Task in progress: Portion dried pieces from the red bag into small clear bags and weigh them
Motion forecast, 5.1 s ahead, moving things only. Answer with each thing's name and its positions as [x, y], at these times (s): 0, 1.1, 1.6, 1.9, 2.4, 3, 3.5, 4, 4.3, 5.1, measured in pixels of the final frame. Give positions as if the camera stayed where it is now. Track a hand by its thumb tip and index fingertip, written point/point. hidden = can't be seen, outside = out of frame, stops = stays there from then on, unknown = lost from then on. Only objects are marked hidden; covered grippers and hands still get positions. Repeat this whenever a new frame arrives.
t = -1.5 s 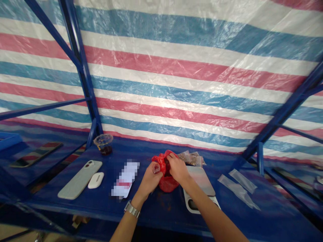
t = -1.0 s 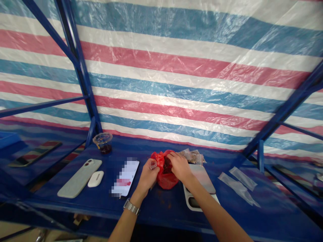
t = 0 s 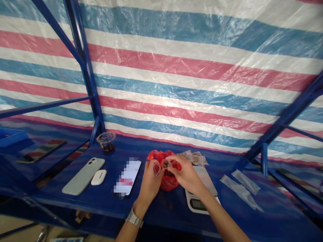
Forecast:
small clear zip bag of dried pieces: [156, 170] [153, 183] [158, 178] [155, 176] [153, 183] [156, 179] [157, 177] [162, 174] [163, 175] [159, 174]
small clear scoop cup: [166, 164] [173, 171] [170, 176] [168, 177] [168, 178] [169, 178] [168, 173] [167, 169] [164, 171] [168, 171]
left hand: [162, 170]/[161, 168] [157, 181]/[155, 181] [165, 178]/[162, 177] [161, 180]/[159, 176] [154, 185]/[155, 182] [159, 184]/[160, 178] [160, 176]/[160, 177] [160, 174]/[163, 172] [162, 175]/[164, 168] [160, 178]/[160, 174]
right hand: [170, 168]/[165, 164] [180, 173]/[170, 169] [175, 178]/[166, 177] [172, 180]/[164, 177] [178, 180]/[168, 175] [176, 184]/[164, 178] [173, 177]/[165, 170] [172, 172]/[163, 165] [170, 176]/[156, 168] [176, 175]/[166, 170]

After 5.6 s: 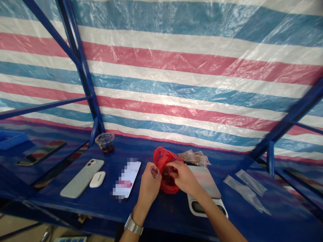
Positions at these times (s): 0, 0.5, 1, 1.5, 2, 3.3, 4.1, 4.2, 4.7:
small clear zip bag of dried pieces: [154, 172] [158, 175] [153, 178] [157, 179] [153, 181] [157, 181] [161, 180] [164, 179] [172, 180]
small clear scoop cup: [171, 171] [161, 171] [170, 167] [168, 177] [167, 177] [162, 174] hidden hidden hidden
left hand: [157, 173]/[157, 172] [160, 174]/[161, 170] [155, 176]/[155, 174] [161, 180]/[159, 177] [158, 180]/[156, 179] [161, 181]/[161, 176] [161, 184]/[159, 168] [162, 185]/[162, 167] [170, 186]/[172, 166]
right hand: [173, 174]/[165, 169] [169, 173]/[155, 168] [176, 172]/[163, 168] [174, 183]/[163, 179] [172, 183]/[163, 175] [169, 179]/[157, 175] [167, 183]/[163, 186] [171, 182]/[166, 185] [176, 186]/[171, 173]

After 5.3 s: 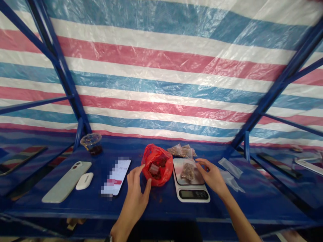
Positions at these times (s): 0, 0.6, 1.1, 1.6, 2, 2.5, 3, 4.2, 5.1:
small clear zip bag of dried pieces: [188, 171] [188, 171] [188, 171] [189, 172] [172, 165] [167, 165] [165, 166] [185, 173] [185, 173]
left hand: [147, 179]/[144, 165] [145, 180]/[143, 170] [144, 181]/[144, 173] [144, 182]/[147, 175] [161, 173]/[158, 167] [164, 164]/[164, 161] [164, 168]/[157, 159] [138, 173]/[134, 166] [142, 176]/[141, 171]
right hand: [197, 163]/[196, 161] [209, 166]/[206, 165] [206, 166]/[203, 165] [195, 163]/[194, 164] [170, 154]/[169, 152] [160, 156]/[159, 152] [164, 156]/[163, 153] [209, 165]/[206, 164] [198, 164]/[195, 163]

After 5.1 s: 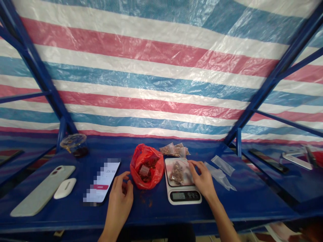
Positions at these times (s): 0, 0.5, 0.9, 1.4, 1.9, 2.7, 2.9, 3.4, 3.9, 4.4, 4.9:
small clear zip bag of dried pieces: [178, 172] [180, 166] [165, 165] [161, 159] [163, 163] [162, 164] [162, 168] [161, 166] [171, 161] [182, 163] [179, 172]
right hand: [190, 164]/[188, 162] [183, 161]/[183, 161] [157, 154]/[158, 150] [155, 151]/[152, 152] [156, 155]/[153, 154] [157, 156]/[153, 155] [157, 157]/[153, 157] [158, 158]/[153, 157] [173, 156]/[176, 156] [188, 158]/[188, 160] [198, 159]/[194, 158]

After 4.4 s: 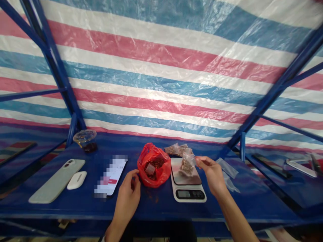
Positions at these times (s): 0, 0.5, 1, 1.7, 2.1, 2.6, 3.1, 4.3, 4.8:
small clear zip bag of dried pieces: [188, 164] [184, 173] [184, 173] [184, 173] [185, 170] [168, 167] [166, 167] [181, 171] [181, 171]
left hand: [138, 178]/[139, 172] [139, 177]/[138, 172] [139, 177]/[138, 172] [139, 177]/[139, 172] [135, 181]/[138, 175] [166, 166]/[168, 164] [165, 168]/[164, 163] [137, 176]/[132, 167] [136, 177]/[132, 169]
right hand: [194, 159]/[194, 161] [203, 161]/[199, 160] [202, 163]/[198, 166] [189, 162]/[187, 161] [190, 159]/[189, 161] [161, 155]/[161, 150] [162, 157]/[162, 153] [206, 164]/[203, 164] [203, 165]/[199, 166]

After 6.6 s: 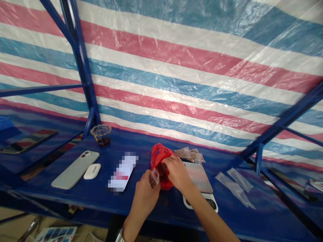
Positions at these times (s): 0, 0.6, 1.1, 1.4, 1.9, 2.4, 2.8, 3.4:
small clear zip bag of dried pieces: [154, 178] [152, 175] [156, 175] [155, 175] [153, 174] [155, 176] [157, 177] [162, 177]
left hand: [155, 181]/[156, 180] [155, 175]/[155, 171] [156, 175]/[157, 168] [156, 175]/[157, 169] [153, 174]/[154, 169] [155, 176]/[157, 171] [156, 178]/[158, 172] [164, 181]/[164, 170]
right hand: [171, 170]/[161, 165] [169, 169]/[164, 163] [169, 172]/[157, 169] [169, 172]/[158, 169] [170, 168]/[165, 161] [186, 164]/[184, 163] [182, 163]/[179, 163] [168, 184]/[167, 183]

